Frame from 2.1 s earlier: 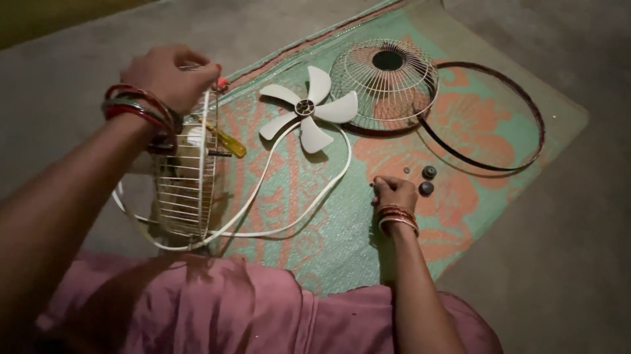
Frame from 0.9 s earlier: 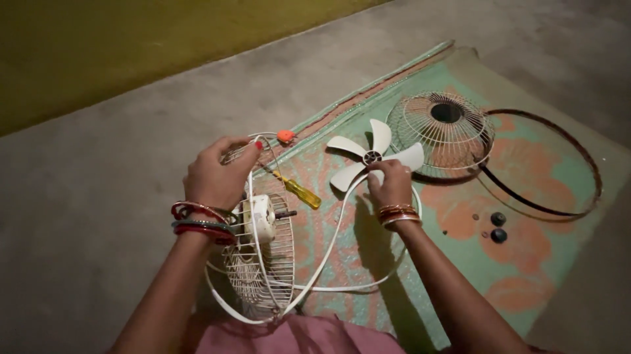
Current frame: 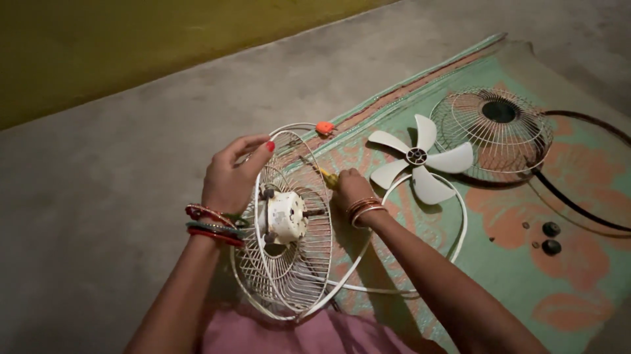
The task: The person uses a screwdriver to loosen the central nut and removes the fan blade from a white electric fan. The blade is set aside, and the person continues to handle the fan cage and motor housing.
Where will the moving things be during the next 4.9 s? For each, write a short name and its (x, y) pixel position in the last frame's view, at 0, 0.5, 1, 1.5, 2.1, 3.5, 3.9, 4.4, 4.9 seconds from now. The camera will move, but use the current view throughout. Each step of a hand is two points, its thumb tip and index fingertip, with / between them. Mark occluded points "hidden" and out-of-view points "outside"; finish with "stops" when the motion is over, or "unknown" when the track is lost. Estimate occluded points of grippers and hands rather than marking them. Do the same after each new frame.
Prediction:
white fan cage with motor: (285, 219) (290, 218) (296, 219) (297, 216) (301, 215) (320, 237) (322, 235) (342, 219) (362, 199)
white fan blade: (416, 156) (416, 156) (418, 154) (534, 140) (558, 170) (570, 176) stops
yellow screwdriver: (325, 176) (416, 153) (450, 163) (588, 149) (569, 165) (506, 235) (521, 275) stops
white power cord with orange plug: (394, 292) (394, 292) (394, 292) (394, 292) (394, 292) (394, 292) (394, 292) (410, 284) (512, 295)
left hand: (270, 146)/(267, 138) (276, 143)/(268, 139) (287, 139)/(274, 135) (298, 137)/(281, 136) (303, 134)/(283, 131) (354, 216)/(308, 146) (355, 201)/(319, 138) (341, 151)/(337, 139) (318, 152)/(316, 118)
right hand: (336, 186)/(342, 180) (408, 180)/(426, 178) (428, 187)/(439, 190) (527, 162)/(537, 163) (516, 178)/(529, 180) (480, 231)/(478, 229) (523, 261)/(525, 258) (414, 254)/(439, 248) (554, 211)/(534, 216)

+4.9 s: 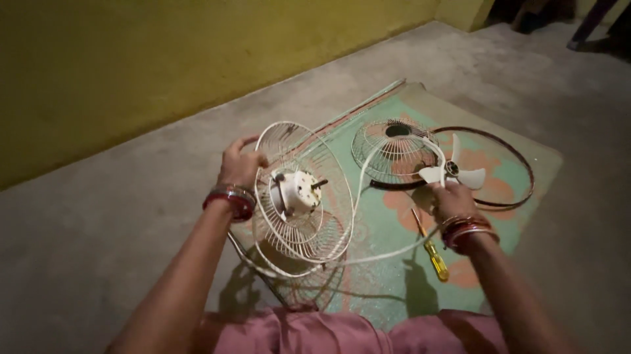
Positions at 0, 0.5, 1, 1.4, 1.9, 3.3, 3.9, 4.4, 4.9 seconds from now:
white power cord with orange plug: (414, 246) (382, 234) (289, 209) stops
left hand: (261, 161)/(258, 141) (261, 188)/(261, 164) (269, 191)/(268, 165) (273, 195)/(281, 164) (278, 196)/(287, 164) (276, 194)/(281, 161) (272, 186)/(275, 160) (266, 180)/(264, 167) (264, 185)/(259, 176)
right hand: (437, 186)/(429, 194) (383, 192)/(392, 173) (298, 205)/(304, 182) (301, 209)/(302, 186) (310, 219)/(305, 198) (301, 214)/(330, 196) (305, 225)/(324, 194) (342, 197)/(341, 203) (303, 176)/(298, 185)

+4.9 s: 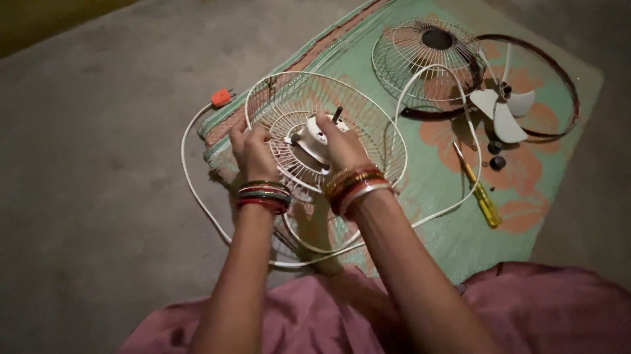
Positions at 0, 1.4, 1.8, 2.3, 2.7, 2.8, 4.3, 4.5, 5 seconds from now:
white fan cage with motor: (319, 138) (320, 143) (314, 145) (315, 150) (313, 151) (318, 151) (335, 153) (334, 152) (329, 150)
left hand: (263, 131)/(251, 116) (253, 137)/(249, 117) (243, 144)/(239, 120) (243, 151)/(228, 128) (247, 149)/(237, 117) (251, 147)/(246, 113) (267, 138)/(265, 105) (265, 134)/(263, 112) (256, 146)/(250, 108)
right hand: (322, 117)/(311, 129) (349, 163)/(355, 141) (317, 179)/(342, 145) (319, 185)/(336, 149) (304, 206)/(330, 135) (303, 197)/(335, 131) (315, 253)/(311, 218) (351, 239)/(340, 222) (339, 230)/(343, 220)

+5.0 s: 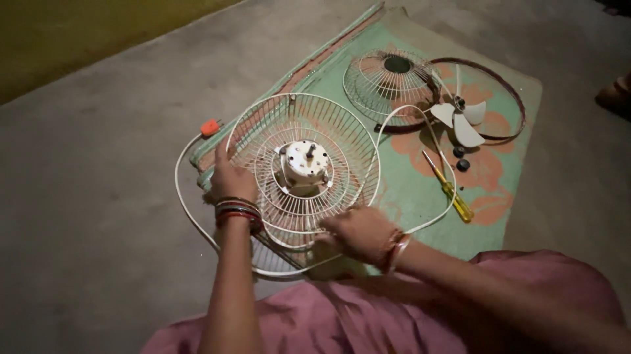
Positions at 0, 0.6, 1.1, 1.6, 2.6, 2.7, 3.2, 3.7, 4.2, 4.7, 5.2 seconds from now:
white fan cage with motor: (305, 166) (295, 158) (296, 149) (301, 175) (269, 163) (266, 161) (252, 162) (245, 165) (245, 167) (249, 165) (268, 174)
left hand: (237, 170)/(229, 135) (343, 241)/(334, 210) (278, 140)/(282, 135) (239, 125)/(254, 129) (193, 123)/(210, 123) (189, 126)/(206, 125) (164, 136)/(168, 137) (191, 132)/(167, 124) (193, 133)/(168, 122) (181, 125)/(163, 123) (215, 125)/(188, 115)
right hand: (321, 239)/(324, 230) (357, 200)/(357, 194) (313, 125)/(309, 120) (268, 96)/(274, 89) (278, 198)/(307, 158) (277, 198)/(304, 165) (253, 180)/(284, 147) (244, 184)/(275, 140) (268, 205)/(274, 141) (284, 122)/(278, 93) (215, 53)/(230, 63)

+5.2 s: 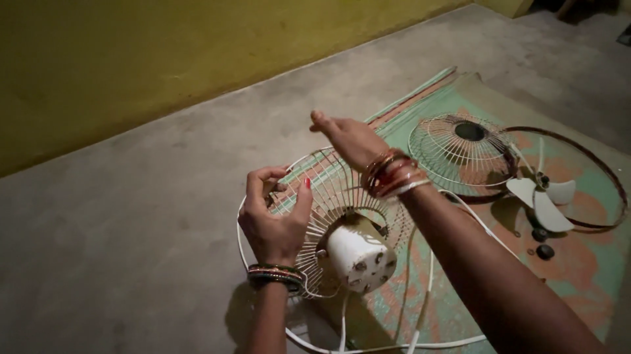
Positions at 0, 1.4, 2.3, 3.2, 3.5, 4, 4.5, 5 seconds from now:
white fan cage with motor: (340, 234) (331, 240) (347, 222) (334, 176) (338, 171) (355, 172) (370, 190) (365, 199)
white power cord with orange plug: (434, 345) (434, 345) (434, 345) (434, 345) (434, 345) (380, 202) (310, 155) (297, 165)
left hand: (302, 184)/(280, 173) (244, 175)/(259, 191) (279, 175)/(250, 193) (387, 226)/(373, 196) (378, 231)/(373, 220) (365, 194)/(339, 205) (219, 178)/(232, 181) (221, 174)/(282, 163)
right hand: (311, 119)/(317, 125) (403, 168)/(402, 208) (399, 154)/(394, 194) (378, 94)/(379, 118) (386, 94)/(384, 119) (414, 92)/(413, 120) (436, 111)/(434, 144) (439, 125)/(435, 152)

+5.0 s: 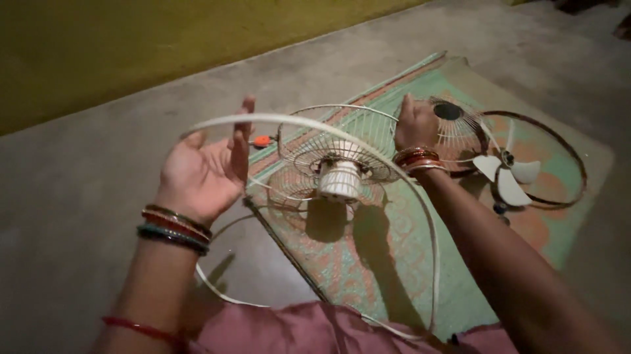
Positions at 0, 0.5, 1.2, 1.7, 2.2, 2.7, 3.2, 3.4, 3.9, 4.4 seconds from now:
white fan cage with motor: (339, 164) (340, 169) (334, 194) (341, 210) (348, 214) (356, 207) (354, 216) (352, 218) (346, 221) (356, 219)
white power cord with orange plug: (266, 118) (225, 137) outside (197, 95) (148, 152) (165, 232) stops
left hand: (200, 123)/(253, 116) (175, 100)/(201, 103) outside (165, 69)/(168, 69) (240, 148)/(238, 144) (304, 187)/(285, 191) (293, 195)/(288, 176) (293, 194)/(290, 172) (330, 201)/(323, 174) (373, 207)/(371, 197)
right hand: (408, 96)/(405, 122) (404, 108)/(401, 137) (405, 142)/(397, 171) (391, 180)/(395, 195) (407, 187)/(411, 208) (420, 207)/(420, 230) (396, 243)/(410, 250) (395, 247)/(406, 249) (402, 224)/(411, 226) (429, 219)/(433, 219)

